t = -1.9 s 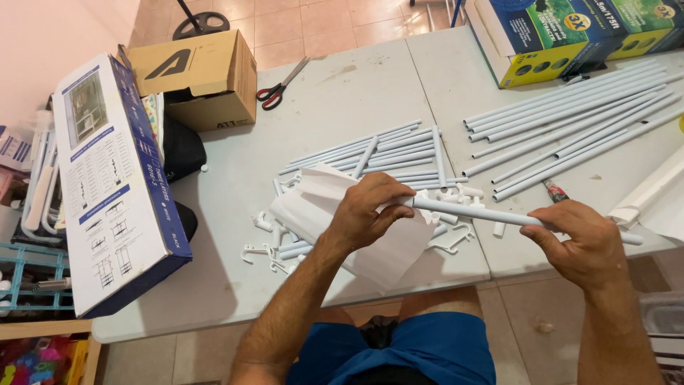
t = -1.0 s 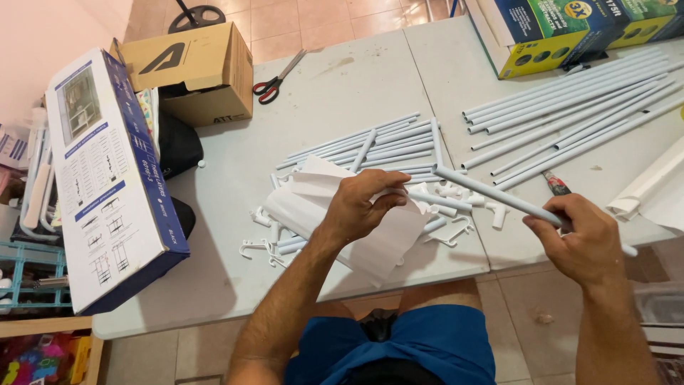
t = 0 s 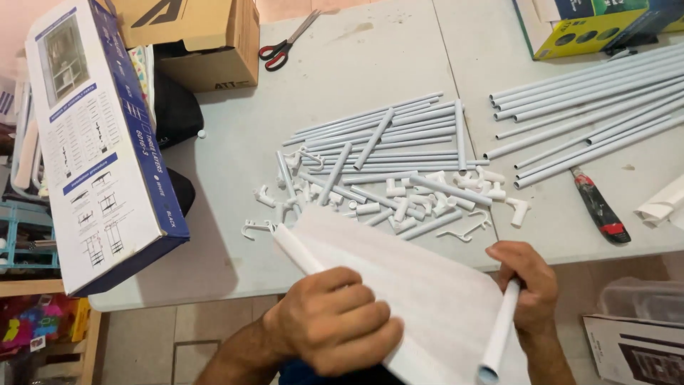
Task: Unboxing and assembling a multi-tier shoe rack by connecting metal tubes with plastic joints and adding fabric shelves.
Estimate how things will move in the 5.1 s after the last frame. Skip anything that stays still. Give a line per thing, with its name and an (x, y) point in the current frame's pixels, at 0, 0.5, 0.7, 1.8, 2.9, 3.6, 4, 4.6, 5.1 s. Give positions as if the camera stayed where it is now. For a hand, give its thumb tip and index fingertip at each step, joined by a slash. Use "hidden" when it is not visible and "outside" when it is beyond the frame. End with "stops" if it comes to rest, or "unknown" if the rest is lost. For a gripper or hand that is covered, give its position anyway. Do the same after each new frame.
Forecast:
white fabric shelf sheet: (411, 294) (370, 278) (333, 282) (307, 258) (321, 236) (307, 227) (321, 208) (327, 203) (329, 209)
thick white metal tube: (503, 319) (487, 288) (454, 266) (392, 193) (506, 174) (497, 249) (485, 252) (415, 203) (428, 172)
left hand: (397, 323)/(390, 323) (269, 275)/(278, 267) (254, 263)/(257, 270) (395, 221)/(389, 191) (318, 138)/(318, 137) (414, 233)/(415, 213) (408, 197)/(407, 190) (405, 189)/(397, 189) (402, 187)/(411, 170)
right hand: (486, 272)/(493, 253) (480, 285)/(481, 270) (467, 268)/(463, 256) (390, 234)/(408, 196) (494, 235)/(491, 229) (510, 270)/(507, 260) (499, 271)/(498, 255) (404, 218)/(410, 221) (406, 200)/(409, 205)

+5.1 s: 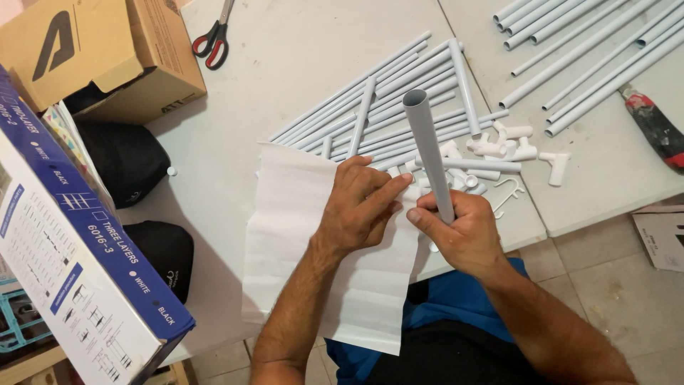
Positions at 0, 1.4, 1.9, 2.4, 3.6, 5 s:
white fabric shelf sheet: (326, 251) (334, 261) (341, 255) (341, 260) (340, 275) (334, 286)
thick white metal tube: (432, 166) (426, 154) (432, 142) (437, 137) (523, 223) (555, 231)
left hand: (404, 205)/(410, 181) (412, 238)/(415, 184) (415, 216)/(413, 190) (415, 213)/(404, 211) (380, 210)/(383, 215) (387, 210)/(391, 222)
right hand: (413, 209)/(417, 211) (405, 207)/(405, 203) (413, 196)/(414, 198) (413, 199)/(413, 201) (525, 226)/(524, 209) (535, 230)/(552, 214)

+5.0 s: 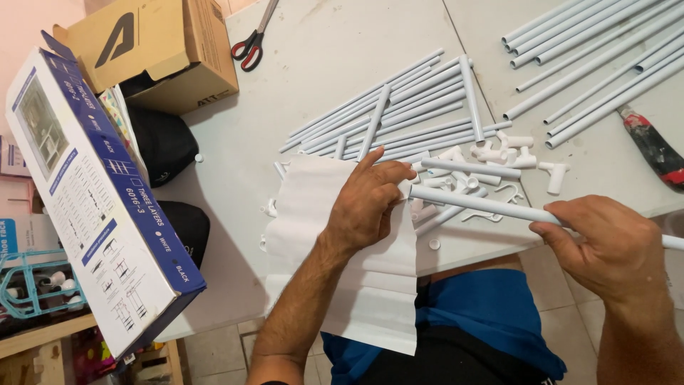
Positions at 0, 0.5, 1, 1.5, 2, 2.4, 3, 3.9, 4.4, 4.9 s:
white fabric shelf sheet: (340, 255) (332, 263) (278, 307) (272, 308) (271, 298) (277, 313) (272, 320) (289, 337) stops
thick white metal tube: (545, 217) (507, 193) (384, 127) (358, 95) (348, 90) stops
thin white metal rod: (366, 93) (366, 93) (366, 93) (366, 93) (361, 101) (359, 98) (495, 203) (521, 208) stops
left hand: (393, 189)/(396, 201) (342, 225)/(352, 233) (276, 338)/(263, 349) (264, 340)/(271, 344) (264, 339)/(264, 341) (269, 311)/(277, 314) (324, 242)/(326, 251) (336, 248)/(341, 261) stops
right hand: (531, 227)/(549, 212) (507, 200)/(508, 184) (394, 129)/(387, 123) (372, 84)/(368, 87) (364, 102)/(366, 110) (354, 98)/(347, 103) (490, 206)/(475, 200) (507, 209)/(494, 206) (506, 214)/(496, 208) (508, 215)/(497, 207)

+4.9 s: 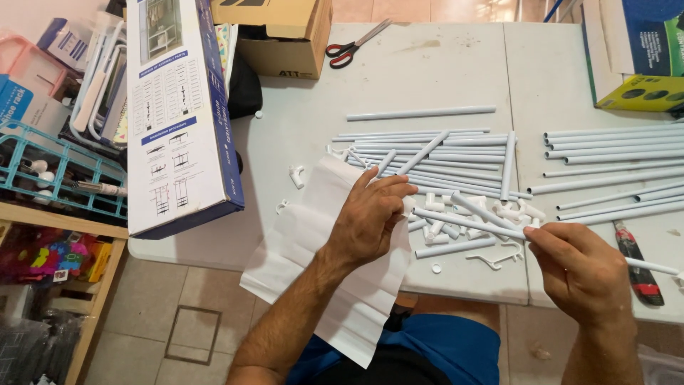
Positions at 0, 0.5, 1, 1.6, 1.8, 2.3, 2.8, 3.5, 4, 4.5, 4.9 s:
white fabric shelf sheet: (326, 262) (326, 262) (327, 262) (332, 256) (336, 254) (342, 248) (343, 248) (346, 251) (332, 242) (353, 238) (351, 234)
thin white metal rod: (545, 240) (547, 242) (548, 242) (554, 239) (558, 242) (567, 243) (568, 242) (571, 244) (498, 225) (416, 192) (377, 184)
left hand: (398, 206)/(399, 215) (399, 207)/(401, 215) (399, 207)/(402, 216) (410, 208)/(408, 217) (414, 207)/(413, 215) (423, 206)/(428, 201) (426, 212)/(439, 197) (435, 219)/(452, 204) (426, 205)/(441, 200) (453, 200)/(472, 197) (456, 201)/(462, 205)
right hand: (532, 240)/(528, 229) (530, 243)/(528, 229) (531, 243)/(529, 229) (565, 237)/(544, 235) (570, 240)/(543, 235) (583, 242)/(548, 239) (568, 240)/(547, 238) (538, 238)/(539, 234) (545, 247)/(552, 234) (527, 216)/(527, 227) (474, 201)/(475, 215)

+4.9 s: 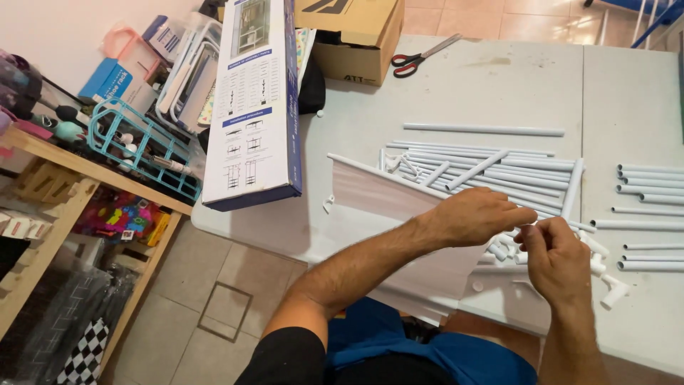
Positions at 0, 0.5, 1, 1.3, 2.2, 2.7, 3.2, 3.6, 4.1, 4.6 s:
white fabric shelf sheet: (395, 235) (395, 229) (399, 229) (399, 229) (399, 229) (392, 246) (395, 239) (394, 220) stops
thin white metal rod: (430, 190) (421, 166) (415, 178) stops
thin white metal rod: (472, 148) (472, 148) (468, 145) (480, 130) (538, 380) (448, 323) (444, 281) (477, 315) (500, 336) (501, 338)
left hand: (509, 220)/(515, 226) (488, 185)/(494, 182) (439, 146)/(450, 149) (433, 141)/(451, 140) (412, 307)/(408, 310) (417, 330)/(415, 333) (418, 319)/(425, 308) (409, 278)/(413, 276) stops
right hand: (529, 223)/(527, 238) (520, 262)/(532, 260) (551, 318)/(556, 318) (561, 306)/(568, 307) outside (448, 351)/(451, 354) (423, 323)/(437, 334) (497, 339)/(491, 329) (516, 361)/(513, 347) (515, 363)/(511, 346)

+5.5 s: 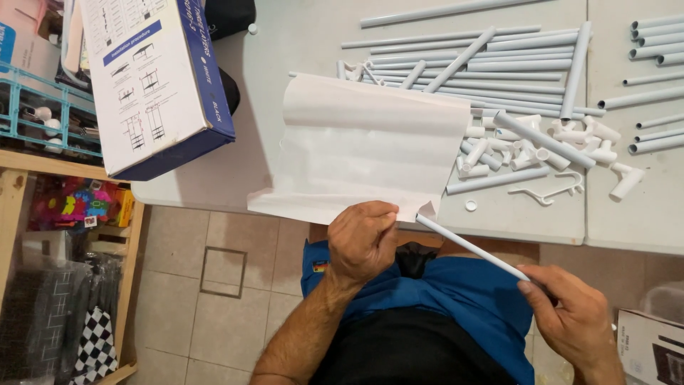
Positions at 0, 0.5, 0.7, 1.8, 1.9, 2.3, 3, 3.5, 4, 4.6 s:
white fabric shelf sheet: (366, 150) (364, 153) (364, 153) (363, 152) (363, 151) (367, 167) (361, 169) (366, 169) (365, 181) (553, 186)
thin white metal rod: (383, 87) (383, 87) (383, 87) (383, 87) (383, 87) (383, 87) (383, 87) (383, 87) (377, 97) outside
thin white metal rod: (511, 269) (558, 266) (568, 257) (568, 257) (564, 257) (527, 264) (390, 245) (351, 233) (343, 255) (420, 226)
left hand: (394, 215)/(393, 222) (404, 218)/(413, 217) (410, 221)/(417, 218) (429, 233)/(412, 236) (428, 233)/(414, 238) (455, 254)/(444, 255) (429, 251)/(429, 250) (432, 253)/(435, 258) (426, 289)/(435, 287) (456, 317)/(443, 318)
right hand: (523, 284)/(517, 268) (560, 277)/(558, 257) (572, 261)/(573, 251) (571, 263)/(569, 249) (569, 268)/(563, 250) (503, 270)/(499, 245) (491, 254)/(489, 244) (472, 200)/(469, 180) (411, 103)/(405, 97) outside

